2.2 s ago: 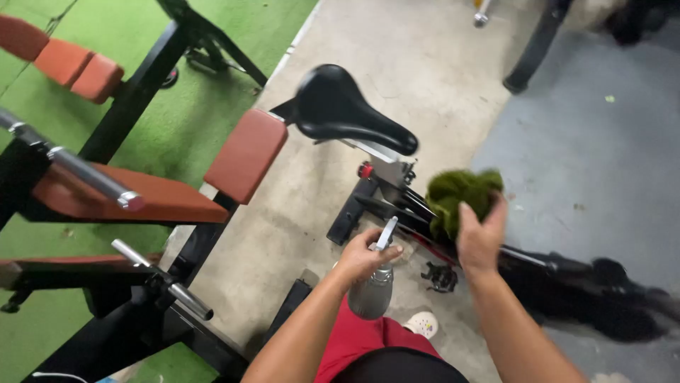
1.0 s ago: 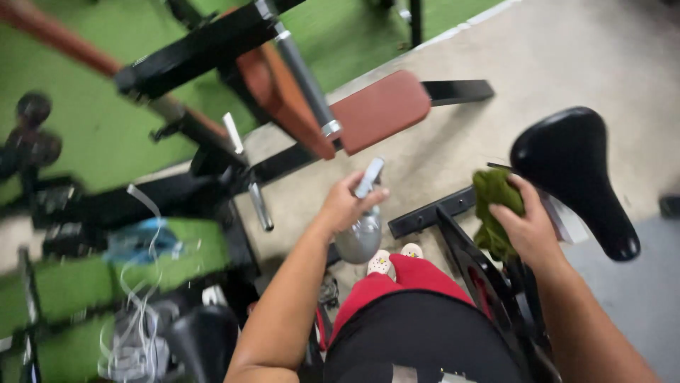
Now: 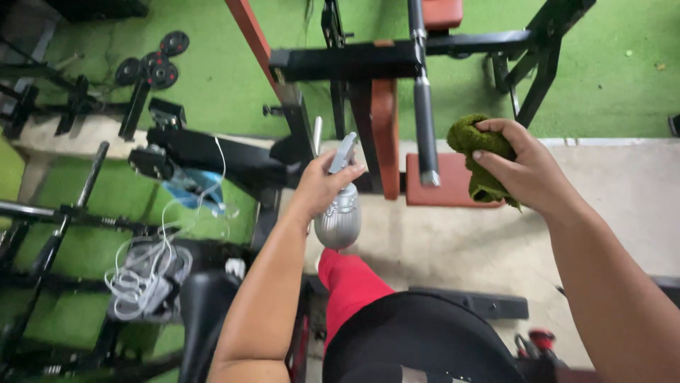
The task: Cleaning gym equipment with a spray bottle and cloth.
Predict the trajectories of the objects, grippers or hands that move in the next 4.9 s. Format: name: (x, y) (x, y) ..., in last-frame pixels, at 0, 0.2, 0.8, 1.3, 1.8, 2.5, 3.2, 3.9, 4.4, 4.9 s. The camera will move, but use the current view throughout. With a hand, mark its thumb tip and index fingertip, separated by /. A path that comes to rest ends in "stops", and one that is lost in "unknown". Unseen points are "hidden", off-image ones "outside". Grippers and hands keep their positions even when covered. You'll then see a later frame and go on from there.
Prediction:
gray spray bottle: (338, 204) (300, 170) (273, 150) (284, 145) (322, 150) (339, 152) (340, 163) (346, 169) (330, 171) (289, 151)
olive green cloth: (481, 157) (413, 102) (335, 108) (356, 102) (440, 85) (441, 103) (396, 123) (404, 122) (413, 117) (329, 116)
left hand: (358, 170)/(355, 163) (315, 135)/(313, 124) (297, 129)/(299, 119) (305, 128)/(313, 117) (351, 136)/(357, 126) (366, 139)/(373, 128) (366, 147)/(371, 139) (374, 154)/(379, 144) (356, 155)/(361, 147) (306, 131)/(310, 117)
right hand: (477, 155)/(480, 130) (409, 112)/(414, 82) (335, 129)/(328, 107) (346, 118)/(337, 96) (437, 102)/(439, 82) (437, 126)/(442, 104) (389, 145)/(390, 131) (396, 149)/(401, 126) (416, 108)/(421, 102) (319, 125)/(332, 112)

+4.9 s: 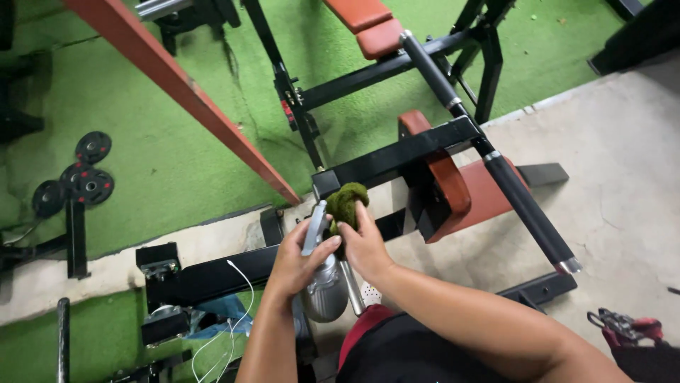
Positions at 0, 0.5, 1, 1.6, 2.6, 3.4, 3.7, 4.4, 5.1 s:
gray spray bottle: (323, 274) (328, 260) (368, 258) (401, 256) (396, 259) (457, 280) (475, 286) (455, 205) (451, 143)
olive green cloth: (346, 205) (336, 159) (428, 143) (476, 185) (457, 188) (528, 244) (537, 179) (453, 75) (447, 82)
left hand: (337, 242)/(329, 218) (343, 229)/(336, 203) (396, 233)/(390, 211) (438, 234)/(433, 215) (430, 241)/(427, 221) (487, 247)/(474, 231) (496, 249)/(479, 229) (470, 169)/(443, 151) (458, 109)/(432, 103)
right hand: (340, 221)/(346, 198) (324, 175)/(325, 162) (437, 141)/(439, 138) (471, 207)/(475, 185) (450, 189)/(455, 177) (533, 257)/(539, 223) (537, 201)/(544, 168) (454, 69)/(457, 46) (458, 83)/(447, 74)

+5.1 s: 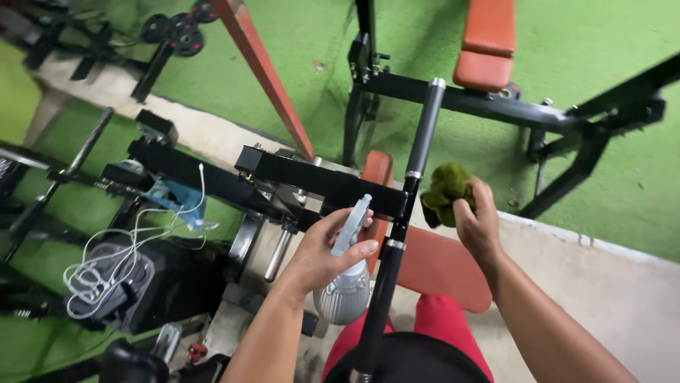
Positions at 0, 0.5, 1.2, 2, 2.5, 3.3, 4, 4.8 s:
gray spray bottle: (342, 274) (393, 263) (417, 286) (415, 268) (408, 269) (410, 240) (439, 214) (452, 237)
olive green cloth: (446, 194) (383, 128) (364, 157) (394, 150) (382, 153) (376, 119) (380, 155) (288, 230)
left hand: (373, 248)/(368, 218) (415, 228)/(399, 206) (418, 246)/(397, 237) (431, 234)/(415, 222) (427, 236)/(414, 221) (405, 207)/(376, 203) (413, 186)/(384, 199) (422, 212)/(402, 225)
right hand: (455, 203)/(453, 185) (388, 127)/(390, 115) (357, 192)/(352, 178) (405, 150)/(394, 139) (378, 166)/(386, 147) (373, 92)/(364, 99) (370, 140)/(363, 151) (309, 232)/(281, 223)

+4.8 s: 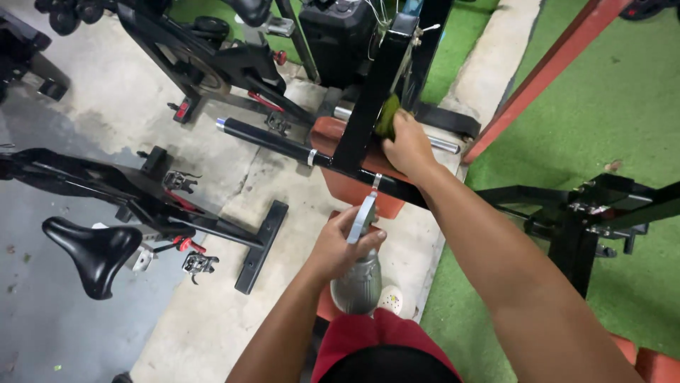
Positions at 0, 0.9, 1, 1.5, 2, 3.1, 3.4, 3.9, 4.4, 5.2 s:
gray spray bottle: (357, 267) (373, 232) (376, 232) (402, 211) (470, 225) (514, 265) (507, 259) (521, 206) (502, 190) (485, 153)
olive green cloth: (389, 117) (414, 110) (408, 116) (417, 115) (425, 5) (439, 122) (437, 119) (418, 79) (412, 96) (398, 83)
left hand: (384, 237)/(377, 220) (399, 201)/(394, 182) (401, 201)/(397, 181) (417, 177)/(400, 156) (461, 192)/(427, 169) (496, 234)/(468, 226) (488, 229)/(467, 221) (507, 174)/(483, 177) (489, 160)/(467, 170) (475, 124)/(456, 140)
right hand: (387, 139)/(396, 110) (421, 127)/(420, 94) (411, 139)/(407, 108) (444, 128)/(424, 121) (446, 34)/(424, 20) (449, 134)/(432, 111) (451, 120)/(436, 99) (426, 100)/(414, 94) (419, 116)/(414, 104) (404, 90)/(392, 86)

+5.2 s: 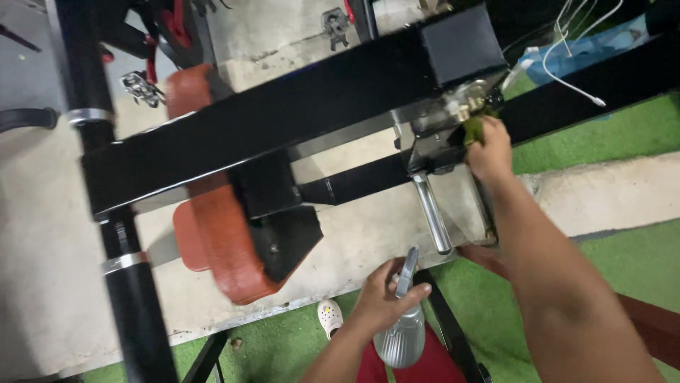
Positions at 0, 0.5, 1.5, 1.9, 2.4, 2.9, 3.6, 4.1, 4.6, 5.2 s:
gray spray bottle: (399, 321) (423, 298) (430, 293) (423, 297) (421, 326) (404, 333) (424, 327) (431, 325) (411, 328) (383, 326)
olive green cloth: (478, 128) (477, 134) (435, 174) (427, 187) (430, 200) (488, 204) (440, 204) (445, 229) (449, 261) (390, 197)
left hand: (428, 290)/(412, 267) (451, 268)/(431, 247) (448, 265)/(436, 250) (439, 270)/(429, 253) (435, 291)/(424, 264) (421, 298)/(409, 275) (444, 299)/(433, 286) (451, 299)/(440, 282) (429, 300)/(418, 285) (394, 296)/(383, 281)
right hand: (474, 142)/(468, 124) (476, 159)/(477, 133) (429, 191)/(434, 172) (425, 188)/(429, 177) (450, 191)/(451, 164) (503, 243)/(504, 215) (429, 220)/(421, 203) (433, 240)/(424, 225) (450, 285)/(442, 266) (382, 222)/(387, 201)

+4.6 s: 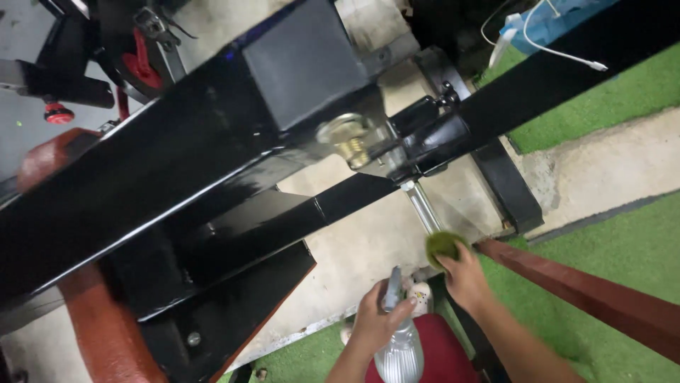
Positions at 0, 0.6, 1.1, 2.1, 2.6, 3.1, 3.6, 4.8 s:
gray spray bottle: (398, 338) (368, 338) (364, 328) (352, 331) (353, 347) (350, 371) outside outside
olive green cloth: (445, 249) (367, 188) (376, 187) (320, 204) (298, 218) (297, 193) (215, 238) hidden
left hand: (414, 302)/(404, 285) (375, 302)/(364, 285) (370, 292)/(360, 276) (354, 298)/(347, 283) (351, 310)/(345, 294) (336, 322)/(324, 289) outside/(300, 355) outside
right hand: (451, 277)/(437, 256) (363, 218)/(364, 193) (376, 196)/(380, 198) (326, 214)/(320, 200) (309, 231)/(296, 210) (298, 198)/(291, 182) (231, 239)/(195, 188) outside

